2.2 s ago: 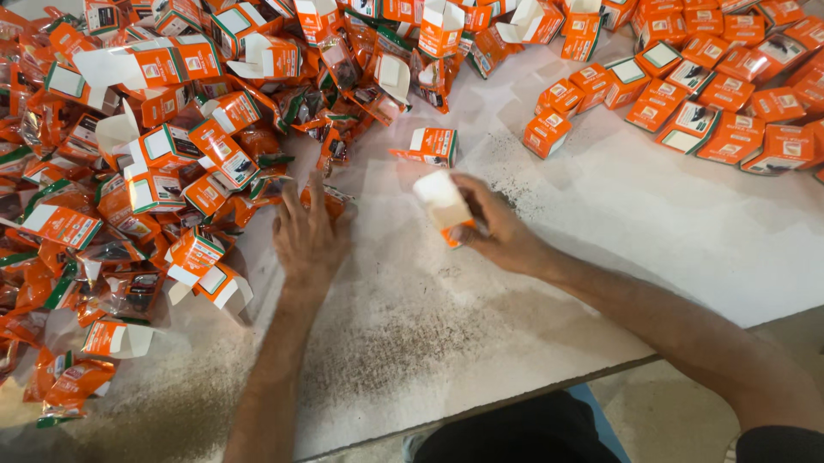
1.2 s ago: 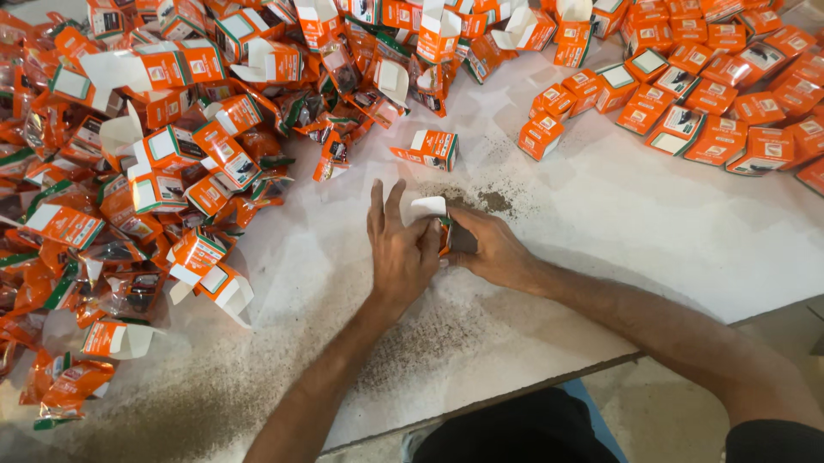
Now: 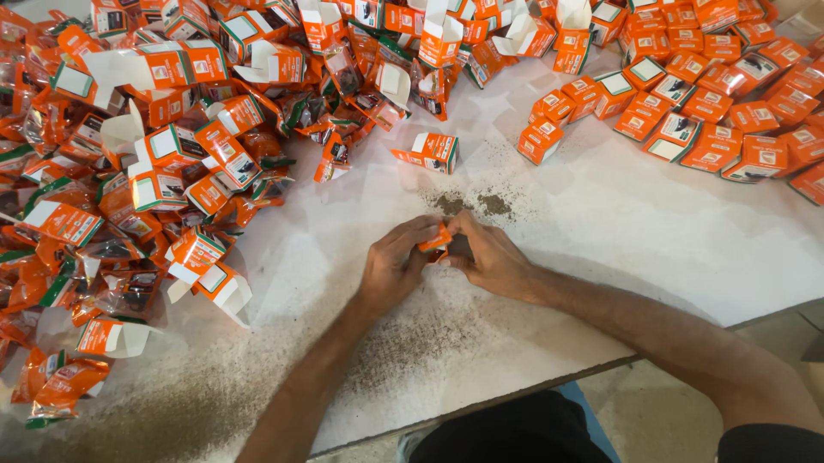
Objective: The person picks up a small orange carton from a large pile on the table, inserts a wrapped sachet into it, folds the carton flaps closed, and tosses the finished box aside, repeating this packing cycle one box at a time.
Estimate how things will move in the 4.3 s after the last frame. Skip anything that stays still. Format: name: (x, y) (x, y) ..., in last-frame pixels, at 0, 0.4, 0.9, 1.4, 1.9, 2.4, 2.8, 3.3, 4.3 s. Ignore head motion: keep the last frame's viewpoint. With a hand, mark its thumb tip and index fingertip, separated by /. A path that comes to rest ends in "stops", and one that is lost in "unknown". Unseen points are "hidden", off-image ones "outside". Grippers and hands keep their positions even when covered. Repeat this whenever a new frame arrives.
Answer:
small orange carton: (435, 240) (436, 244) (436, 245) (512, 147) hidden hidden hidden hidden hidden
small orange carton: (431, 152) (431, 152) (431, 152) (431, 152) (477, 179) (464, 203) (440, 225) (436, 220) (426, 229)
orange and green wrapped sachet: (380, 111) (380, 111) (380, 111) (380, 111) (380, 111) (439, 119) (375, 208) (445, 226) (425, 224)
left hand: (426, 242)/(436, 226) (431, 256)/(433, 244) (425, 265)/(430, 255) (408, 216)/(401, 184) (445, 156)/(458, 118) (430, 125)/(432, 104) (383, 225)/(365, 192) (443, 241)/(437, 221) (420, 238)/(428, 217)
right hand: (447, 258)/(450, 227) (446, 261)/(447, 221) (448, 265)/(429, 218) (505, 184)/(498, 145) (487, 195)/(482, 176) (464, 228)/(469, 185) (444, 253)/(446, 209) (446, 258)/(441, 216) (447, 256)/(433, 223)

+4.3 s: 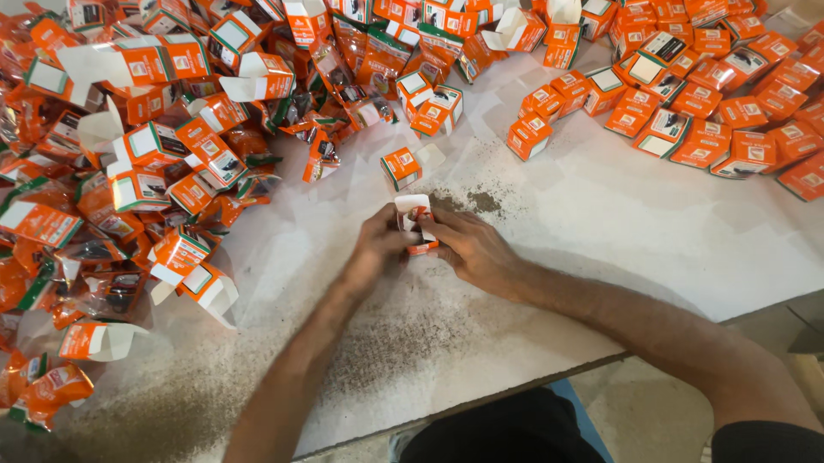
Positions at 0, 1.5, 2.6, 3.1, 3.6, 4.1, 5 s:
small orange carton: (416, 226) (426, 238) (584, 123) stops
small orange carton: (402, 167) (402, 167) (436, 212) (431, 218) (428, 217) (429, 208) (423, 207)
orange and green wrapped sachet: (304, 125) (304, 125) (293, 129) (400, 204) (430, 215) (433, 204) (423, 202)
left hand: (410, 235)/(418, 214) (417, 265)/(419, 254) (343, 166)/(305, 138) (390, 222)/(378, 207) (419, 219)/(419, 201) (424, 198)/(418, 193) (419, 201)/(422, 191)
right hand: (438, 254)/(423, 220) (431, 258)/(429, 222) (440, 234)/(441, 185) (434, 243)/(434, 199) (430, 245)/(431, 199) (435, 241)/(441, 176) (444, 233)/(435, 189)

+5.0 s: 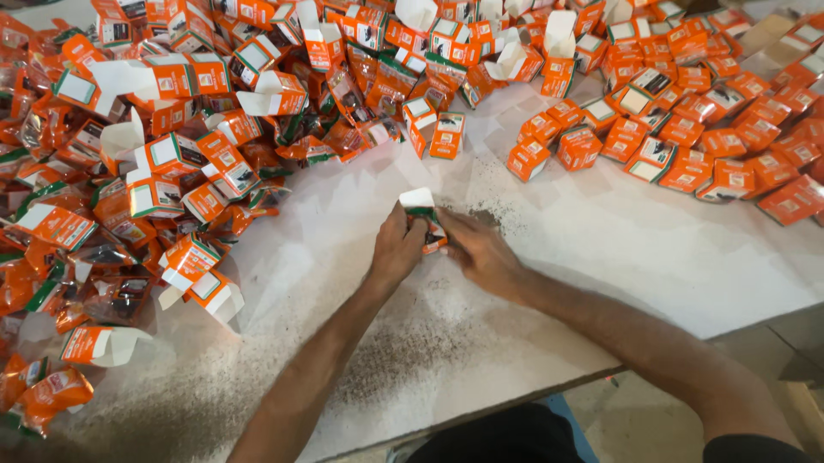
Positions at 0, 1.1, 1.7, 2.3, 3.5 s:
small orange carton: (425, 224) (438, 220) (432, 223) (426, 227) (436, 243)
left hand: (421, 218)/(423, 209) (443, 243)/(436, 218) (431, 223)/(403, 200) (409, 225)/(424, 220) (430, 255)/(429, 244)
right hand: (445, 250)/(438, 207) (460, 224)/(454, 190) (450, 239)/(455, 194) (446, 256)/(434, 221) (442, 264)/(447, 210)

